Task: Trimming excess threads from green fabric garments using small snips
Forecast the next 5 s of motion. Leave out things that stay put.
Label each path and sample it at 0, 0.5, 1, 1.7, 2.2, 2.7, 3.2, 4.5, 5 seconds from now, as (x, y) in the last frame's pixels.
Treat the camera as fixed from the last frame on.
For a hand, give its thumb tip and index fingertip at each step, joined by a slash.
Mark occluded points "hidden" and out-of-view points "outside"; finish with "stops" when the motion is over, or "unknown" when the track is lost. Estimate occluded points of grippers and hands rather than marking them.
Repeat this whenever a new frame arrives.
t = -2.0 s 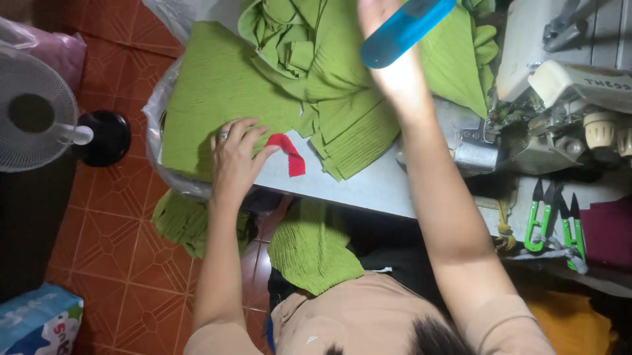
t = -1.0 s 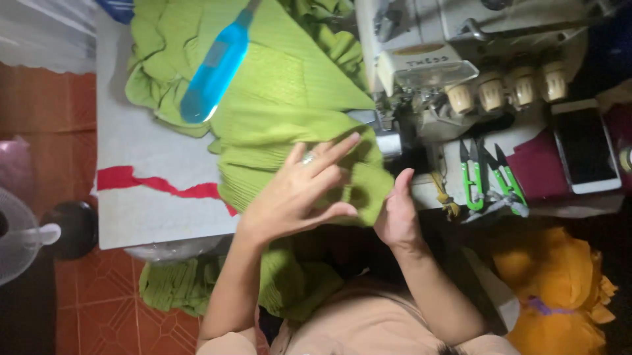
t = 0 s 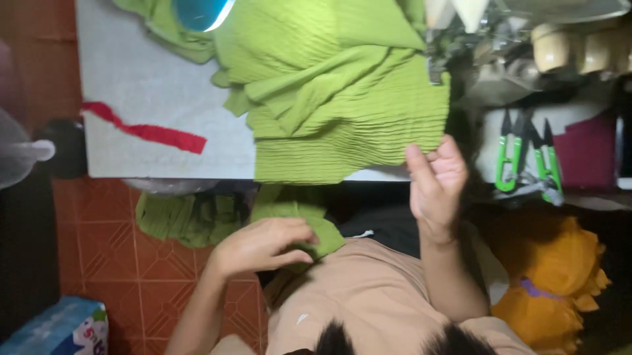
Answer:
red fabric strip: (144, 131) (107, 129) (160, 182) stops
crinkled green fabric panel: (351, 133) (352, 129) (340, 127) (350, 138) (354, 138) (356, 170) (362, 176) hidden hidden
small green fabric panel: (301, 225) (285, 228) (285, 228) (312, 236) (295, 225) (385, 137) (394, 133) (383, 132) (391, 122)
bunch of green garments: (296, 39) (296, 39) (296, 39) (296, 39) (296, 39) (296, 39) (296, 39) (290, 25) (291, 28)
left hand: (306, 253)/(307, 243) (92, 132)/(87, 132) (116, 176)/(117, 174) (305, 264)/(314, 238) (267, 237)/(274, 228) (437, 80)/(430, 81) (433, 80)/(423, 83) (428, 65)/(417, 61) (436, 105)/(419, 80)
right hand: (413, 148)/(422, 132) (412, 143)/(421, 136) (387, 140)/(397, 118) (414, 147)/(421, 128) (432, 145)/(428, 142) (478, 140)/(426, 128) (467, 144)/(429, 133) (424, 158)/(423, 163) (434, 120)/(430, 142)

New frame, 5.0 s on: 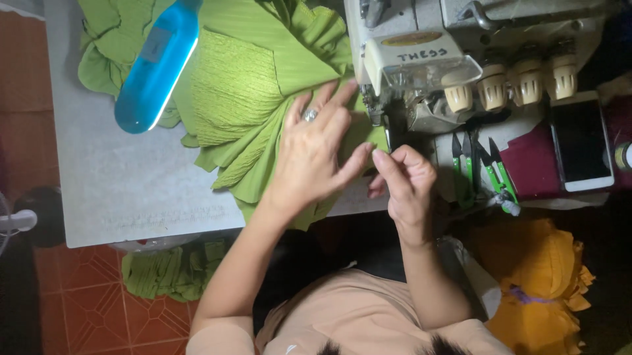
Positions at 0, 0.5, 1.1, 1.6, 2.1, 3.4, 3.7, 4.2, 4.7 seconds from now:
green thread snips: (497, 172) (497, 172) (518, 192) (358, 127) (394, 225) (360, 211) (344, 217) (343, 285) (317, 226)
small green fabric panel: (341, 158) (310, 182) (302, 172) (301, 186) (281, 235) hidden hidden hidden hidden
bunch of green garments: (237, 89) (237, 89) (223, 105) (232, 101) (265, 145) (258, 178) (254, 177) (257, 187) (245, 203)
left hand: (371, 142)/(354, 121) (353, 96)/(340, 46) (291, 92)/(274, 100) (293, 114)/(281, 120) (283, 227)/(277, 219) (304, 258)/(310, 248) (300, 263)/(307, 253) (294, 279)/(301, 236) (280, 288)/(285, 267)
right hand: (378, 152)/(379, 171) (498, 166)/(494, 171) (521, 189)/(526, 179) (353, 133)/(362, 120) (374, 233)/(388, 210) (344, 214)/(355, 201) (329, 222)/(334, 206) (307, 275)/(317, 271) (308, 233)/(308, 217)

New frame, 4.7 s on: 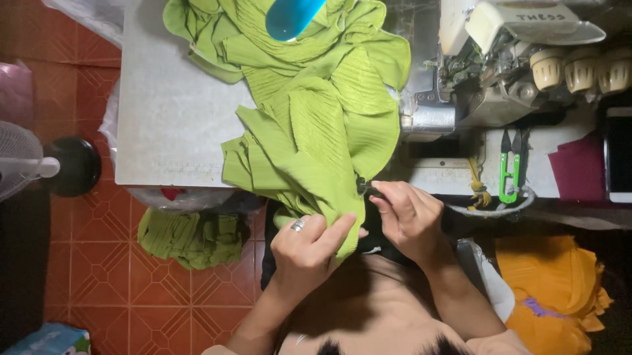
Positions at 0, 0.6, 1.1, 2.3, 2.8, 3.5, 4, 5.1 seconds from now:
green thread snips: (375, 190) (415, 215) (373, 179) (372, 185) (351, 272) (344, 198) (352, 193) (336, 241)
bunch of green garments: (311, 158) (306, 158) (299, 166) (286, 177) (283, 201) (295, 197) (295, 200) (297, 186)
left hand: (346, 234)/(351, 217) (353, 230)/(353, 201) (353, 233)/(341, 222) (324, 238)/(320, 232) (332, 262)/(327, 222) (303, 247)/(331, 231) (307, 255)/(332, 238) (319, 250)/(307, 212)
right hand: (369, 194)/(373, 177) (372, 226)/(377, 196) (371, 184)/(374, 169) (346, 186)/(366, 159) (332, 265)/(344, 254) (341, 210)/(341, 186) (351, 203)/(350, 186) (339, 222)/(323, 211)

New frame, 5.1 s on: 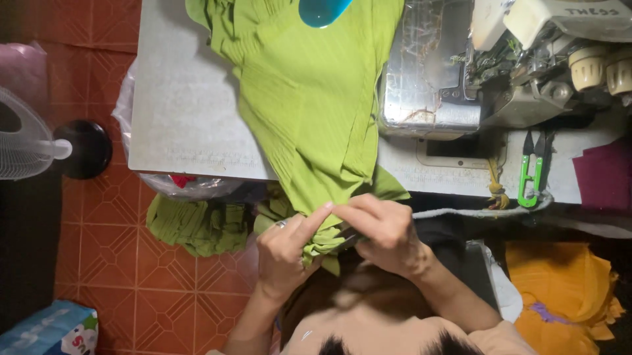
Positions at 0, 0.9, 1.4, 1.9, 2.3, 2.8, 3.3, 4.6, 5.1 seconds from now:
green thread snips: (353, 236) (391, 201) (385, 194) (406, 204) (385, 178) (363, 252) (348, 177) (344, 191) (351, 199)
bunch of green garments: (316, 177) (322, 176) (307, 193) (315, 175) (310, 175) (308, 182) (300, 192) (295, 209) (298, 214)
left hand: (335, 244)/(325, 205) (336, 253)/(323, 234) (250, 243)/(235, 239) (339, 249)/(341, 211) (339, 256)/(334, 227) (351, 260)/(343, 212) (335, 264)/(334, 222) (309, 245)/(345, 232) (330, 253)/(319, 206)
right hand: (356, 217)/(341, 205) (380, 199)/(392, 188) (360, 188)/(363, 201) (383, 217)/(395, 185) (381, 180)/(387, 169) (346, 245)/(355, 237) (349, 183)/(347, 166) (347, 198)/(348, 182) (353, 210)/(355, 190)

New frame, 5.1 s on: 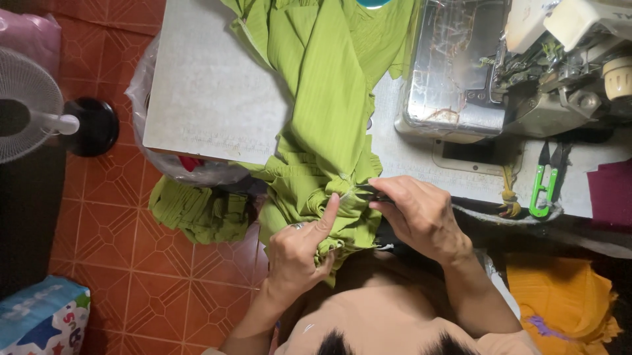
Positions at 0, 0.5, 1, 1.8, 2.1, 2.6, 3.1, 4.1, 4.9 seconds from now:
green thread snips: (370, 192) (373, 191) (355, 197) (573, 201) outside (483, 198) (431, 212) (291, 206) (319, 160)
bunch of green garments: (318, 202) (318, 206) (315, 208) outside outside (509, 292) stops
bunch of green garments: hidden hidden hidden (323, 61) (323, 61) (323, 61) (285, 92) (271, 115) (274, 114)
left hand: (344, 245)/(335, 198) (341, 241)/(335, 222) (344, 245)/(336, 225) outside (521, 313)/(518, 303) (333, 145)/(294, 138) (290, 195)/(325, 185) (271, 246)/(289, 244) (303, 191)/(291, 189)
right hand: (371, 204)/(375, 183) (373, 197)/(374, 181) (363, 199)/(359, 186) outside outside (474, 207)/(486, 181) (418, 219)/(424, 190) (299, 203)/(292, 197) (323, 164)/(317, 152)

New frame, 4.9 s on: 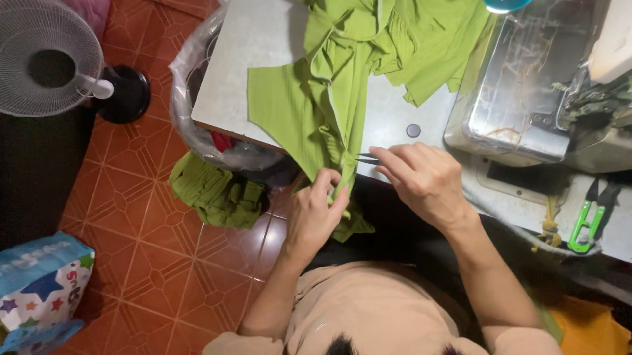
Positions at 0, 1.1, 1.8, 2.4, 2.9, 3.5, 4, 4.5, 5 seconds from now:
green thread snips: (375, 160) (391, 152) (380, 156) (404, 168) (401, 135) (387, 227) (380, 186) (391, 172) (398, 191)
bunch of green garments: (326, 108) (337, 119) (338, 117) (341, 119) (336, 124) (337, 148) (344, 150) (343, 150) (348, 151)
left hand: (346, 188)/(335, 184) (342, 201)/(350, 189) (345, 218)/(340, 211) (344, 195)/(353, 179) (347, 199)/(330, 202) (361, 220)/(370, 194) (349, 229)/(358, 218) (364, 218)/(368, 204) (374, 218)/(375, 177)
right hand: (378, 165)/(375, 151) (376, 174)/(387, 138) (367, 163)/(371, 145) (389, 174)/(401, 150) (383, 138)/(445, 102) (364, 229)/(367, 220) (383, 192)/(385, 179) (385, 177)/(395, 171) (376, 194)/(391, 194)

